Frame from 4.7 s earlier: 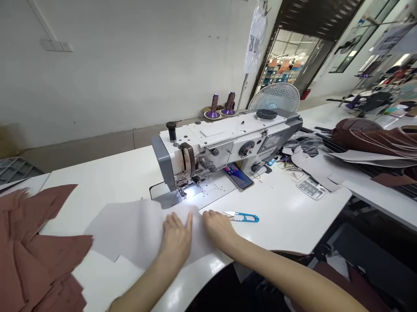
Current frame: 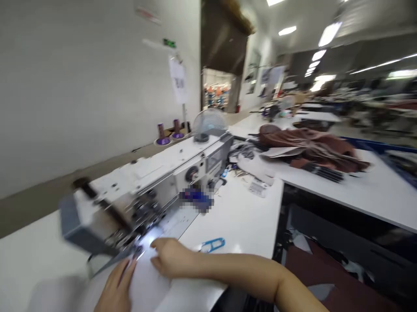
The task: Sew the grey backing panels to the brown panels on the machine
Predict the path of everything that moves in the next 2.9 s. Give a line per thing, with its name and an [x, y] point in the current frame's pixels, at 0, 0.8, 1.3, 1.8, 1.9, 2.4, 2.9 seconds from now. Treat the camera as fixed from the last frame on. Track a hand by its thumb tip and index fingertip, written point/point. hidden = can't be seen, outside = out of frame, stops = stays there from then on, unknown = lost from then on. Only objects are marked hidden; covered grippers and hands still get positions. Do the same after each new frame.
grey-backed brown fabric panel: [88, 296] outside outside outside stops
left hand: [120, 286]/[138, 262] [132, 276]/[140, 257] [135, 269]/[140, 255] [136, 265]/[141, 254] [136, 265]/[141, 253] [135, 267]/[141, 254] [135, 270]/[140, 257]
right hand: [153, 262]/[151, 251] [147, 272]/[140, 269] [146, 269]/[141, 266] [146, 267]/[142, 265] [146, 267]/[141, 264] [146, 264]/[143, 265] [149, 267]/[144, 267]

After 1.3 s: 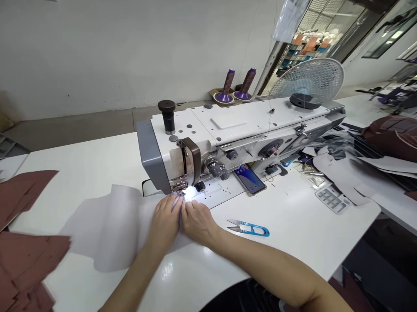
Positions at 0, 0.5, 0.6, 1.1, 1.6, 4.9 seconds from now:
grey-backed brown fabric panel: [127, 228] [126, 228] [126, 228] [125, 227] [125, 228] [141, 206]
right hand: [187, 213]/[182, 208] [187, 212]/[182, 207] [187, 212]/[182, 207] [187, 209]/[183, 207] [188, 212]/[183, 209] [195, 214]/[196, 204]

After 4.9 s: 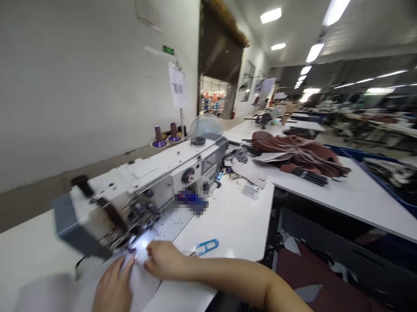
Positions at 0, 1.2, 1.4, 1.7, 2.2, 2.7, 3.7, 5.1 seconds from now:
grey-backed brown fabric panel: [75, 295] outside outside outside outside outside [47, 277] [38, 258]
right hand: [148, 264]/[149, 254] [142, 269]/[137, 268] [141, 270]/[138, 270] [139, 268]/[138, 270] [138, 264]/[136, 268] [139, 263]/[138, 261] stops

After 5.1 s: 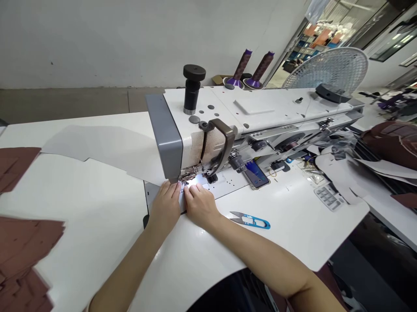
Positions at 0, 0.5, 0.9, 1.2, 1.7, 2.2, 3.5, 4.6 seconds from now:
grey-backed brown fabric panel: [117, 149] [117, 151] [94, 181] [95, 180] [113, 179] [93, 177] [93, 175] [49, 181]
left hand: [174, 196]/[180, 185] [176, 193]/[176, 185] [168, 200]/[178, 196] [172, 194]/[177, 192] [177, 196]/[178, 195] [177, 192]/[182, 192] [172, 188]/[179, 184] unknown

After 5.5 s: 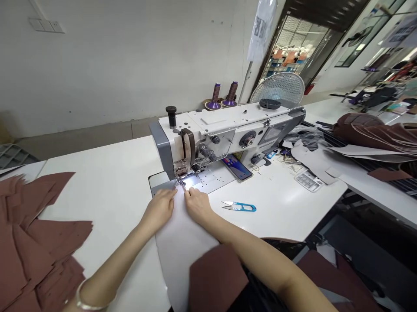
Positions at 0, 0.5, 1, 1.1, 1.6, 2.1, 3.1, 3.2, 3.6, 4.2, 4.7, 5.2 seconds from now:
grey-backed brown fabric panel: [186, 251] [186, 248] [186, 245] [187, 244] [184, 243] [183, 243] [183, 238] [183, 237] [183, 229] [182, 221] [180, 215] [171, 200]
left hand: [175, 201]/[181, 196] [174, 195]/[184, 188] [175, 194]/[183, 187] stops

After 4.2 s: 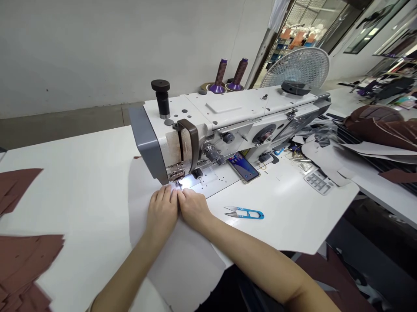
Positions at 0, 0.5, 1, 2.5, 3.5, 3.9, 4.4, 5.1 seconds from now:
grey-backed brown fabric panel: [177, 232] [175, 225] [164, 206] [151, 190] [145, 183] [142, 176] [140, 170] [140, 166]

